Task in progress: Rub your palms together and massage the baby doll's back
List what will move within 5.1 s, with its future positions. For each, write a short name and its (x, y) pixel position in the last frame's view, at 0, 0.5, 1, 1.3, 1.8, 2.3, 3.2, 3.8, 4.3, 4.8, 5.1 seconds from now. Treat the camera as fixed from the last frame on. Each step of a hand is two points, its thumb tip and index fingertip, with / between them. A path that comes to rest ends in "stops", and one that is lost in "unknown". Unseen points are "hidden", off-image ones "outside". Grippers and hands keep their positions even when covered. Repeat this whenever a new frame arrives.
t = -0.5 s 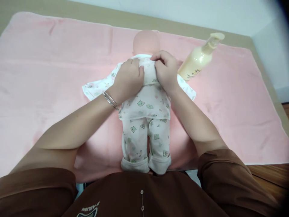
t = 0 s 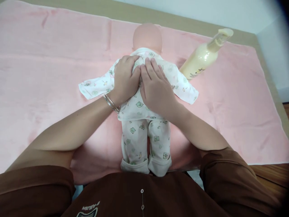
left hand: (141, 61)/(143, 60) (136, 67)/(140, 60) (140, 64)/(143, 61) (140, 61)/(141, 59) (143, 71)/(143, 62) (139, 68)/(145, 63) (146, 80)/(147, 68) (148, 79)/(149, 65) (138, 67)/(141, 61) (139, 67)/(140, 64) (141, 65)/(140, 65)
right hand: (145, 80)/(143, 63) (144, 86)/(140, 65) (140, 89)/(134, 69) (147, 71)/(144, 57) (141, 76)/(135, 62) (146, 80)/(145, 63) (158, 60)/(157, 71) (158, 61)/(153, 65) (151, 68)/(152, 75) (151, 62)/(153, 68) (151, 63)/(154, 68)

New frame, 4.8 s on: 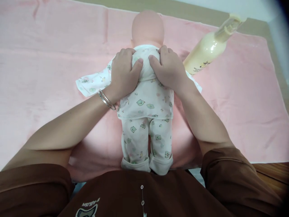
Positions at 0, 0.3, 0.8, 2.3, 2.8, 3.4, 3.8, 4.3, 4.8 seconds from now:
left hand: (139, 60)/(139, 58) (141, 58)/(140, 59) (139, 59)/(139, 59) (144, 70)/(149, 65) (145, 73)/(149, 61) (144, 73)/(148, 66) unknown
right hand: (151, 55)/(154, 62) (152, 55)/(155, 61) (151, 55)/(154, 61) (152, 58)/(156, 63) (154, 58)/(155, 70) (154, 57)/(158, 73) (150, 63)/(154, 67) (151, 57)/(157, 69) (151, 57)/(156, 64)

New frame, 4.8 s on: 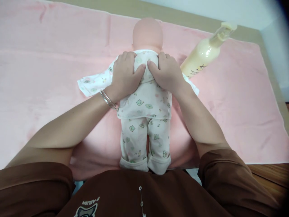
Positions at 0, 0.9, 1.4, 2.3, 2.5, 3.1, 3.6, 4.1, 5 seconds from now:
left hand: (146, 62)/(140, 60) (142, 64)/(141, 57) (144, 72)/(149, 69) (146, 67)/(146, 68) (148, 67)/(145, 62) (142, 62)/(140, 57) (145, 60)/(140, 61) (144, 58)/(140, 60) (146, 61)/(141, 61)
right hand: (151, 60)/(155, 66) (150, 62)/(155, 70) (151, 60)/(155, 69) (151, 64)/(153, 68) (152, 66)/(153, 75) (151, 64)/(153, 67) (150, 59)/(156, 67) (149, 68)/(144, 55) (150, 70)/(147, 47)

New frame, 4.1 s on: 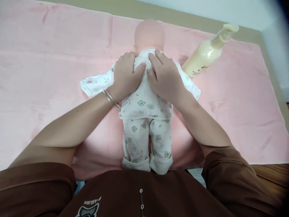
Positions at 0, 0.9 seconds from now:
right hand: (152, 69)/(147, 56) (152, 71)/(150, 48)

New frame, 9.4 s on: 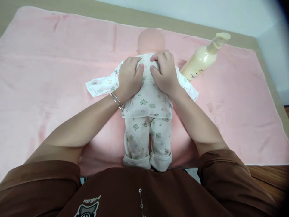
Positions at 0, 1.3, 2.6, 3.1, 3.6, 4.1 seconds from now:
left hand: (146, 61)/(145, 62) (141, 66)/(144, 63) (148, 74)/(153, 74) (146, 69)/(147, 71) (144, 69)/(140, 73) (146, 79)/(153, 69)
right hand: (155, 64)/(150, 61) (150, 74)/(158, 59) (154, 63)/(158, 71) (155, 69)/(156, 79) (154, 72)/(157, 72) (158, 61)/(157, 69)

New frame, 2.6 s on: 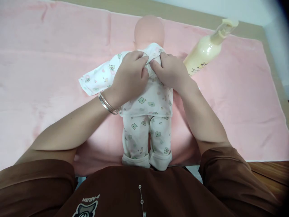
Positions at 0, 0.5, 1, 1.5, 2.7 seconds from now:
left hand: (145, 69)/(151, 68) (143, 63)/(144, 66) (141, 63)/(137, 68) (144, 75)/(151, 64) (145, 60)/(145, 57)
right hand: (151, 57)/(156, 65) (153, 63)/(155, 75) (152, 67)/(155, 66) (156, 55)/(155, 63) (154, 58)/(157, 69)

